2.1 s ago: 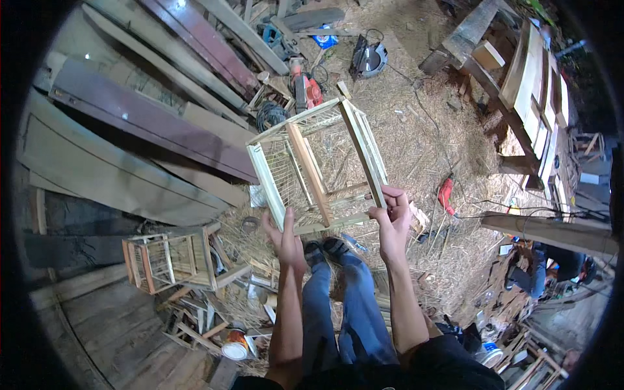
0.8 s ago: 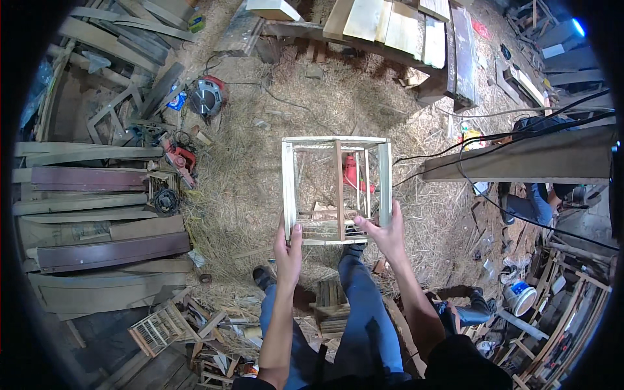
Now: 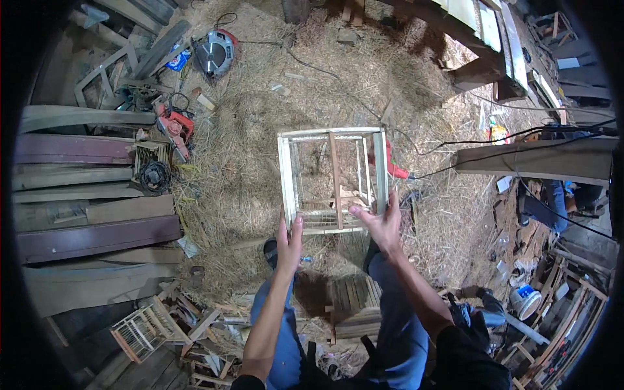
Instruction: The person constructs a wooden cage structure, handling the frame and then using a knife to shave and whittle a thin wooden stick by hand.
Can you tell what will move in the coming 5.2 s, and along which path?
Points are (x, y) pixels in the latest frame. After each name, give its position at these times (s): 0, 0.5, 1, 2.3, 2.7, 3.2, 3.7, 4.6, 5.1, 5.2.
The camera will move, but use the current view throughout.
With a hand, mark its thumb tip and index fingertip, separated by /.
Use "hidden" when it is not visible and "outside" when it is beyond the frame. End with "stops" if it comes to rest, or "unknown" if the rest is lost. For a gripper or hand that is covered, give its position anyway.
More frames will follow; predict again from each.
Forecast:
wooden cage frame with thin bars: (332, 181) (319, 204) (328, 217) (332, 202) (331, 205) (330, 205) (329, 246) stops
left hand: (298, 220)/(287, 208) (300, 248)/(290, 236) (316, 258)/(307, 244) (321, 235)/(303, 219) (320, 237)/(302, 220) (325, 240)/(304, 221) (295, 243)/(282, 230) (324, 246)/(275, 227) (326, 241)/(274, 230) (324, 240)/(274, 230)
right hand: (352, 209)/(380, 190) (343, 226)/(364, 202) (353, 226)/(378, 193) (347, 215)/(376, 189) (345, 218)/(374, 194) (345, 217)/(368, 193) (363, 228)/(362, 204) (372, 213)/(367, 215) (361, 222)/(357, 205) (363, 221)/(356, 206)

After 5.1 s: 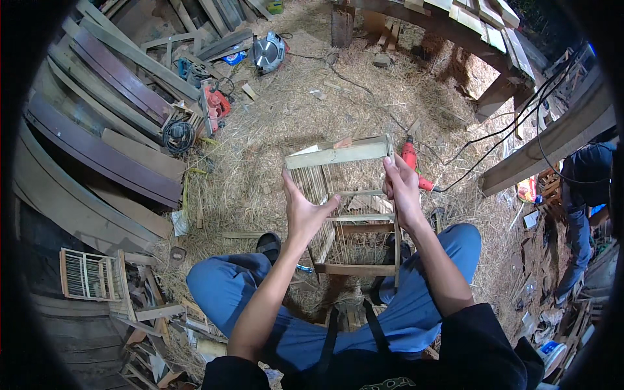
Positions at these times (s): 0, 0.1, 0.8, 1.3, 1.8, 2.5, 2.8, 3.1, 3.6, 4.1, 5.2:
wooden cage frame with thin bars: (345, 207) (345, 207) (366, 191) (337, 201) (326, 210) (326, 190) (328, 191) (325, 206) (308, 207) (303, 150) (306, 163)
left hand: (338, 197)/(281, 171) (336, 197)/(280, 171) (345, 196)/(314, 178) (346, 202)/(343, 194) (285, 182)/(298, 194) (258, 175)/(276, 187) (264, 173)/(284, 177) (280, 177)/(300, 171) (314, 187)/(315, 177) (332, 178)/(330, 166) (355, 210)/(360, 204)
right hand: (385, 159)/(380, 153) (386, 159)/(380, 153) (354, 193)/(366, 161) (348, 175)/(352, 148) (379, 170)/(379, 162) (380, 164)/(383, 165) (381, 161)/(378, 162) (384, 162)/(387, 152) (363, 174)/(359, 178) (372, 164)/(367, 158) (387, 160)/(380, 160)

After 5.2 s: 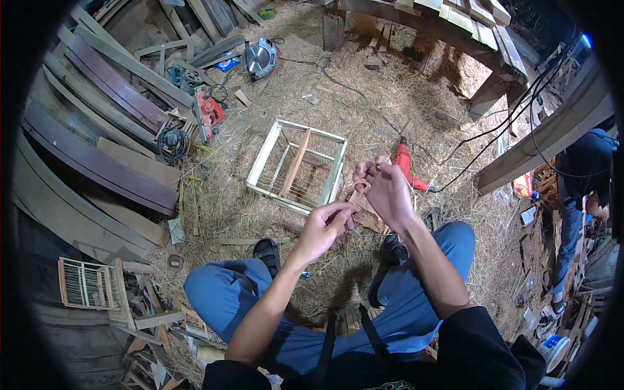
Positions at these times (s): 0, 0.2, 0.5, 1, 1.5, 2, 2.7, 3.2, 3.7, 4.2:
steel knife with dark handle: (304, 274) (304, 274) (304, 274) (304, 274) (304, 274) (286, 266) (376, 187) (371, 209) (393, 200) (390, 189)
thin wooden stick: hidden (352, 205) (365, 195) (323, 210) (251, 241) (232, 235) (302, 189) (373, 193) (380, 211) (370, 194)
left hand: (349, 214)/(355, 207) (346, 207)/(352, 204) (349, 208)/(353, 207) (293, 209)/(306, 204) (240, 226)/(246, 223) (236, 241)/(242, 242) (298, 218)/(299, 199) (363, 205)/(367, 189) (375, 207)/(381, 194) (363, 206)/(368, 189)
right hand: (380, 163)/(373, 164) (360, 182)/(355, 184) (379, 169)/(375, 175) (339, 201)/(329, 190) (284, 253)/(262, 242) (304, 275)/(293, 259) (391, 210)/(388, 204) (390, 216)/(389, 206) (409, 214)/(415, 203) (403, 208)/(406, 201)

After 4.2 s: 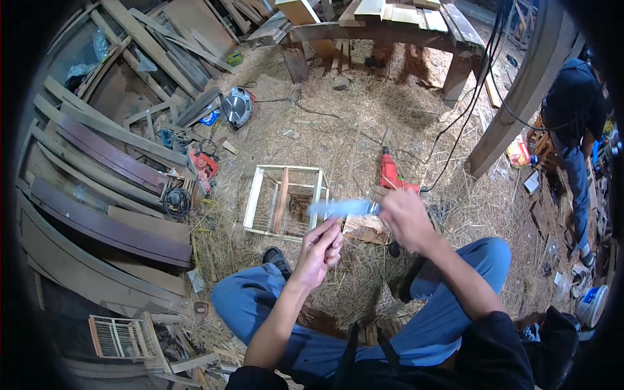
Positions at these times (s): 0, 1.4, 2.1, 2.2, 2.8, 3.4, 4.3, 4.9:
steel knife with dark handle: (355, 208) (337, 223) (347, 222) (346, 222) (364, 191) (350, 210) (356, 191) (357, 193)
thin wooden stick: (342, 215) hidden hidden hidden (333, 213) (346, 208) (350, 225) (351, 225)
left hand: (337, 229)/(341, 211) (325, 228)/(330, 209) (330, 236)/(336, 228) (330, 236)/(337, 227) (324, 235)/(331, 218) (329, 243)/(337, 224) (338, 253)/(343, 234) (341, 248)/(346, 233)
right hand: (376, 221)/(378, 213) (362, 222)/(364, 208) (368, 225)/(367, 210) (368, 225)/(368, 210) (383, 202)/(385, 189) (373, 214)/(374, 202) (376, 204)/(378, 195) (351, 201)/(348, 198)

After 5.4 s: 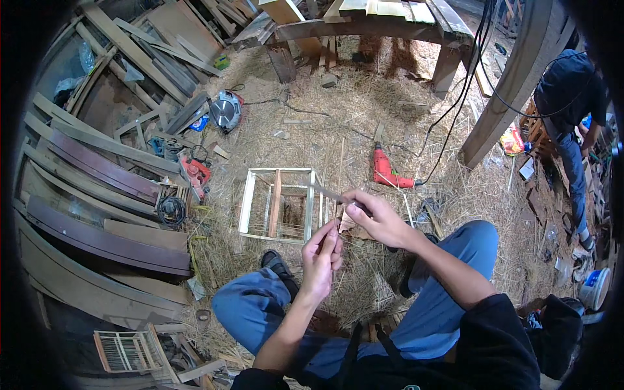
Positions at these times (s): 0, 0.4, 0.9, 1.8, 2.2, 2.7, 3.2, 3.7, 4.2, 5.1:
steel knife with dark handle: (336, 197) (334, 246) (364, 187) (350, 207) (365, 186) (366, 180) (322, 239) (332, 246) (357, 183) (343, 236)
thin wooden stick: (339, 207) (333, 211) (326, 216) (348, 230) (343, 221) (320, 223) (327, 214) (336, 217) (347, 221) (338, 229)
left hand: (334, 232)/(338, 221) (337, 245)/(338, 234) (323, 239)/(329, 239) (343, 246)/(350, 249) (331, 248)/(339, 247) (312, 242)/(319, 239) (324, 238)/(319, 219) (334, 246)/(334, 225) stops
right hand: (346, 211)/(345, 206) (347, 246)/(351, 233) (380, 196)/(383, 190) (367, 207)/(375, 197) (376, 195)/(387, 185) (378, 191)/(385, 184) (340, 243)/(345, 225) (348, 249)/(354, 230) (369, 198)/(377, 187) (358, 238)/(364, 218)

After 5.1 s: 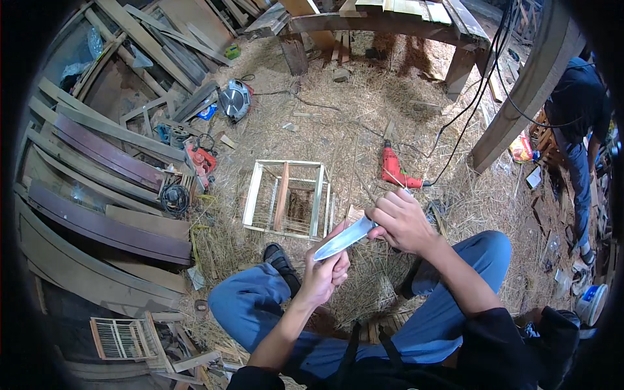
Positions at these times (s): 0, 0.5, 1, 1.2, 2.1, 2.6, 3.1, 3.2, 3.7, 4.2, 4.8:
steel knife with dark handle: (351, 234) (360, 210) (388, 166) (386, 168) (353, 209) (341, 234) (343, 235) (336, 246) (350, 225) (392, 158) (392, 193)
thin wooden stick: (347, 227) (342, 231) (340, 214) (338, 215) (341, 220) hidden hidden hidden hidden (346, 220) (350, 199)
left hand: (342, 246)/(343, 221) (337, 241)/(342, 222) (332, 241)/(335, 222) (331, 240)/(334, 223) (331, 239)/(336, 224) (334, 244)/(336, 223) (337, 244)/(338, 223) (339, 247)/(340, 225) (338, 243)/(339, 222) (337, 243)/(340, 227) (316, 213)/(329, 205)
right hand: (367, 238)/(374, 217) (373, 211)/(381, 195) (400, 176)/(409, 166) (399, 179)/(407, 169) (367, 216)/(375, 205) (360, 233)/(364, 220) (362, 238)/(369, 224) (355, 248)/(360, 232) (365, 226)/(374, 211) (402, 174)/(407, 168) (377, 203)/(384, 205)

